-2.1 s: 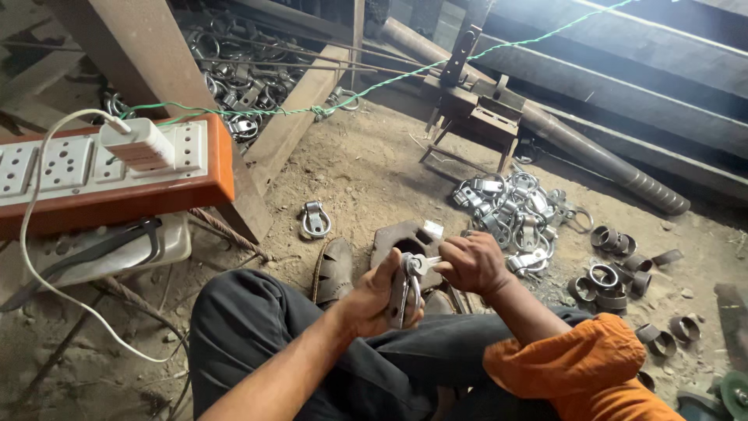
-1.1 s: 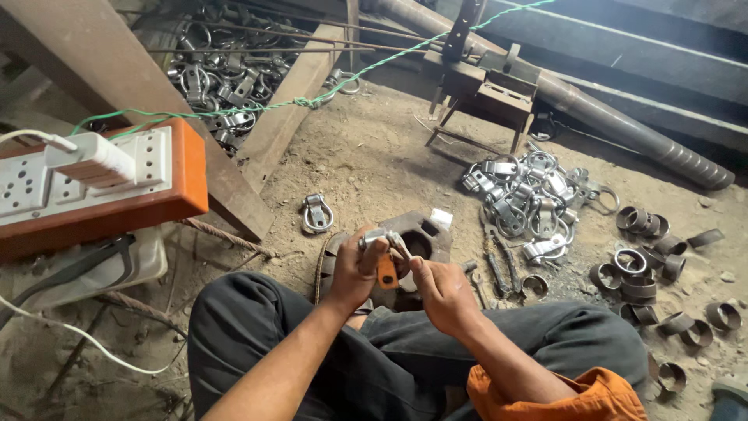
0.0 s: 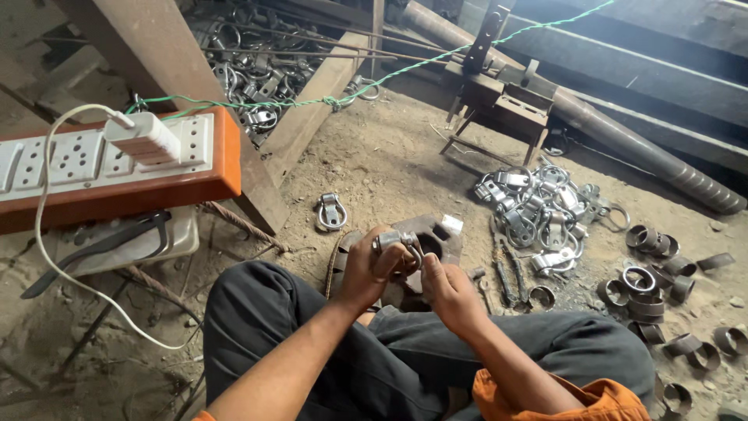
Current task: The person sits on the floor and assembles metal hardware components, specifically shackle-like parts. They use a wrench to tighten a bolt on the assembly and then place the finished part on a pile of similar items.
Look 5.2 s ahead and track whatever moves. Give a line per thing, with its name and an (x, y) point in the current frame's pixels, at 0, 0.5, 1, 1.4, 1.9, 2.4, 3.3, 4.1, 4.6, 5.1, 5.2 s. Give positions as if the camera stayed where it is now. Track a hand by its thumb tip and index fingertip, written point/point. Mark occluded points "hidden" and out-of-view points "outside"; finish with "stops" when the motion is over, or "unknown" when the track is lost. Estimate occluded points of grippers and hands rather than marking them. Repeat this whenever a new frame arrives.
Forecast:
small steel wrench: (418, 255) (422, 253) (420, 252) (419, 252) (455, 238) (419, 255) (421, 249) (440, 243) (418, 256) (442, 253) (442, 245)
steel bracket with round bearing head: (390, 248) (394, 246) (398, 244) (398, 263) (390, 272) (391, 249) (399, 255) (394, 264) (395, 270) (386, 278) (386, 264)
U-shaped steel shackle ring: (410, 257) (415, 250) (414, 258) (414, 265) (405, 272) (409, 256) (415, 254) (409, 263) (410, 273) (400, 282) (401, 266)
left hand: (400, 248)/(400, 248) (415, 248)/(399, 238) (417, 250)/(400, 236) (395, 236)/(411, 252) (379, 238)/(401, 260) (408, 252)/(396, 241) (407, 240)/(405, 245) (381, 231)/(402, 252) (387, 230)/(409, 251) (383, 233)/(408, 258) (378, 223)/(400, 250)
right hand: (431, 255)/(433, 295) (432, 257)/(438, 293) (431, 258)/(436, 297) (430, 259)/(429, 281) (463, 247)/(469, 277) (427, 257)/(434, 293) (430, 255)/(434, 286) (442, 248)/(449, 279) (426, 263)/(431, 285) (439, 257)/(454, 260) (442, 250)/(456, 263)

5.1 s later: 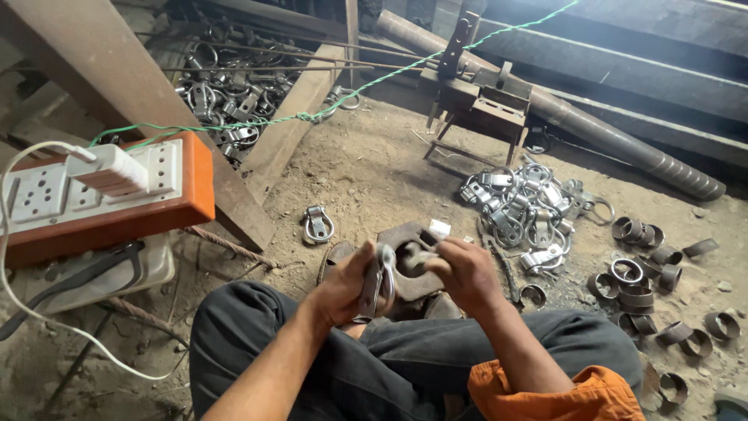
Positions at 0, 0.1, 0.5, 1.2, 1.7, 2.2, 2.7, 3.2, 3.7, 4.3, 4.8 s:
small steel wrench: (427, 257) (427, 248) (400, 255) (408, 261) (435, 250) (433, 251) (432, 251) (440, 252) (436, 251) (424, 258) (418, 260)
steel bracket with round bearing head: (372, 287) (372, 271) (371, 251) (378, 279) (386, 288) (389, 289) (388, 288) (391, 288) (388, 288) (387, 273) (389, 272)
U-shaped steel shackle ring: (386, 289) (387, 272) (390, 261) (393, 283) (401, 291) (407, 290) (406, 289) (410, 290) (407, 289) (405, 273) (402, 283)
steel bolt: (386, 254) (381, 241) (385, 244) (393, 249) (399, 258) (402, 258) (402, 258) (406, 258) (404, 258) (393, 245) (394, 250)
left hand: (365, 241)/(394, 265) (360, 231)/(385, 256) (378, 250)/(380, 242) (366, 242)/(396, 263) (380, 245)/(409, 266) (388, 250)/(411, 268) (390, 246)/(412, 267) (391, 249)/(411, 268) (389, 250)/(407, 268) (377, 239)/(394, 249) (376, 240)/(397, 251)
right hand: (423, 262)/(440, 263) (426, 254)/(442, 266) (408, 261)/(420, 294) (412, 268)/(430, 286) (409, 270)/(409, 262) (407, 267)/(411, 260) (410, 263)/(412, 261) (413, 266)/(415, 255) (409, 264)/(411, 261) (400, 274)/(405, 276) (401, 276)/(405, 286)

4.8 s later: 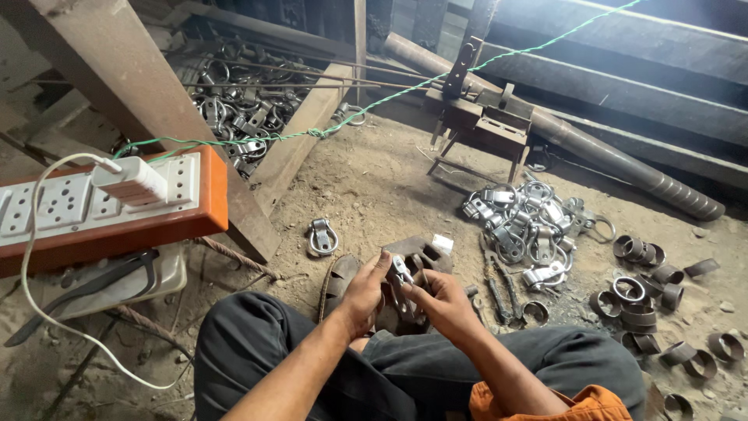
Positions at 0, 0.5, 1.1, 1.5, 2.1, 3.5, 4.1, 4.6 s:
small steel wrench: (422, 272) (418, 280) (418, 276) (453, 283) (406, 267) (419, 264) (436, 263) (461, 255)
steel bracket with round bearing head: (394, 284) (396, 288) (397, 280) (389, 284) (377, 275) (391, 282) (411, 287) (430, 272)
U-shaped steel shackle ring: (407, 295) (408, 296) (405, 296) (401, 285) (387, 278) (411, 280) (430, 278) (451, 271)
steel bolt: (399, 262) (397, 260) (396, 257) (395, 255) (380, 249) hidden (397, 261) (394, 252)
left hand: (382, 252)/(402, 263) (395, 265)/(405, 271) (396, 268)/(405, 270) (390, 258)/(393, 270) (369, 250)/(388, 265) (388, 259)/(400, 245) (395, 265)/(404, 250) (377, 256)/(382, 256)
right hand: (406, 288)/(410, 298) (398, 298)/(405, 303) (399, 297)/(403, 299) (463, 261)/(437, 259) (408, 279)/(406, 287) (402, 284)/(408, 290) (412, 286)/(411, 284) (433, 273)/(431, 277)

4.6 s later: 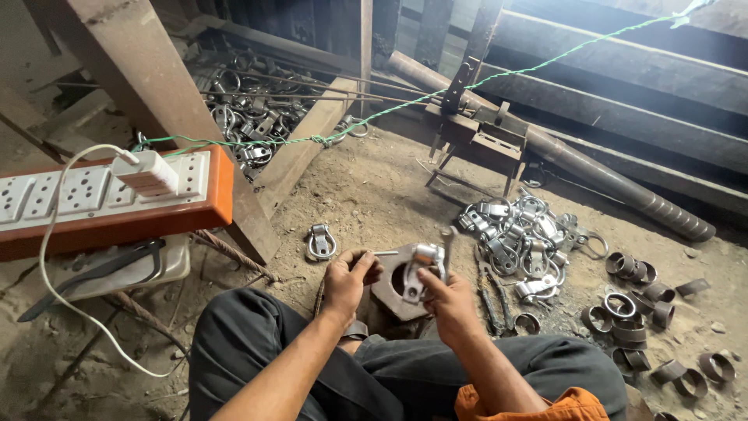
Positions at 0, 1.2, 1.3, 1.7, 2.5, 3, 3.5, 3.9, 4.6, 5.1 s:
small steel wrench: (448, 257) (474, 252) (479, 257) (476, 257) (406, 265) (431, 268) (415, 266) (407, 263) (400, 272) (384, 286)
steel bracket with round bearing head: (418, 272) (439, 265) (445, 264) (443, 265) (391, 280) (387, 284) (384, 281) (379, 270) (368, 291) (366, 279)
U-shaped steel shackle ring: (438, 272) (461, 270) (468, 269) (467, 267) (399, 285) (395, 287) (391, 289) (388, 291) (383, 299) (380, 311)
steel bolt: (385, 253) hidden hidden (393, 273) hidden hidden hidden hidden hidden hidden
left hand: (369, 255)/(373, 255) (543, 361)/(553, 350) (533, 370)/(542, 361) (415, 276)/(415, 274) (384, 254)/(386, 261) (378, 252)/(384, 262) (378, 247)/(387, 261) (367, 233)/(386, 243) (357, 255)/(374, 274) (377, 271)/(373, 276)
right hand: (420, 273)/(419, 277) (444, 265)/(444, 270) (451, 264)/(451, 271) (449, 266)/(446, 266) (390, 283)/(390, 289) (429, 275)/(434, 272) (410, 277)/(427, 266) (394, 279)/(389, 289) (387, 291)/(386, 292) (387, 293)/(384, 301)

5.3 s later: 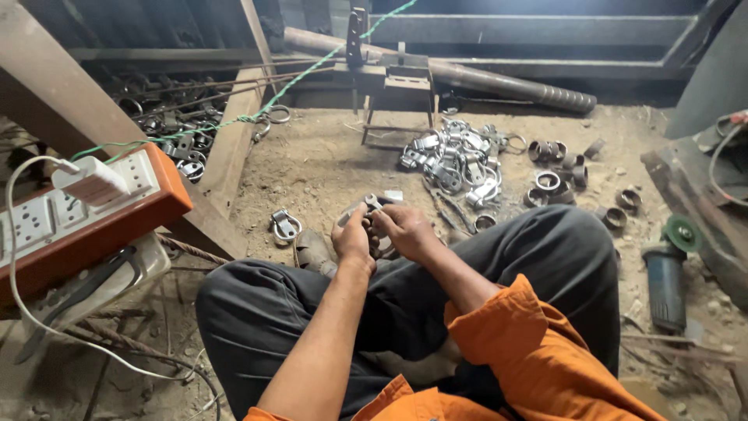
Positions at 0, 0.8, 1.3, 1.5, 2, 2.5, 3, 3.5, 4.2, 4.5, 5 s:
small steel wrench: (376, 206) (390, 195) (383, 189) (380, 184) (378, 176) (380, 179) (375, 176) (389, 193) (378, 183) (385, 192) (386, 195)
steel bracket with round bearing head: (354, 213) (379, 218) (385, 205) (388, 200) (383, 188) (392, 192) (386, 186) (367, 182) (369, 187) (369, 189) (371, 194)
U-shaped steel shackle ring: (375, 235) (396, 235) (402, 221) (401, 216) (403, 213) (408, 212) (410, 212) (423, 207) (406, 197) (398, 184) (392, 178)
left hand: (362, 203)/(362, 212) (389, 204)/(386, 214) (370, 183)/(392, 197) (376, 177)/(396, 194) (394, 178)/(395, 187) (401, 185)/(400, 189) (392, 177)/(397, 185) (379, 175)/(375, 175) (395, 188)/(395, 193) (379, 175)/(391, 181) (367, 164)/(385, 170)
right hand: (377, 214)/(376, 220) (403, 221)/(405, 220) (395, 205)/(398, 191) (392, 199)/(387, 177) (398, 209)/(395, 217) (404, 206)/(395, 206) (405, 196)/(399, 198) (433, 192)/(422, 196) (431, 185)/(415, 195) (442, 194)/(432, 197) (441, 208)/(432, 212)

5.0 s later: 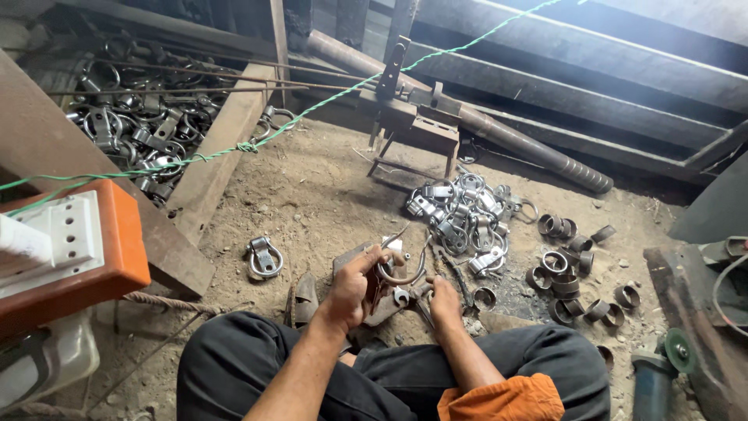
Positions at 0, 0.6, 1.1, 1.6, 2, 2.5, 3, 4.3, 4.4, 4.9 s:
small steel wrench: (392, 289) (390, 283) (384, 278) (384, 274) (390, 283) (389, 278) (400, 285) (427, 298) stops
steel bracket with round bearing head: (374, 284) (375, 287) (388, 299) (404, 272) (378, 265) (365, 246) (374, 244) (387, 248) stops
U-shaped steel shackle ring: (403, 270) (396, 268) (393, 261) (357, 257) (360, 261) (363, 266) (367, 272) hidden hidden hidden
left hand: (376, 245)/(397, 259) (375, 247)/(391, 260) (380, 252)/(399, 260) (367, 255)/(359, 260) (399, 280)/(378, 295) (369, 255)/(373, 264) (365, 250)/(376, 262) (384, 262)/(380, 261) stops
right hand: (440, 279)/(427, 279) (413, 282)/(405, 272) (388, 302)/(380, 309) (406, 289)/(395, 295) (392, 296)/(390, 293) (391, 296)/(401, 265) (401, 294)/(408, 283) (433, 322)/(441, 310) (433, 320)/(442, 315) (443, 316)/(448, 308)

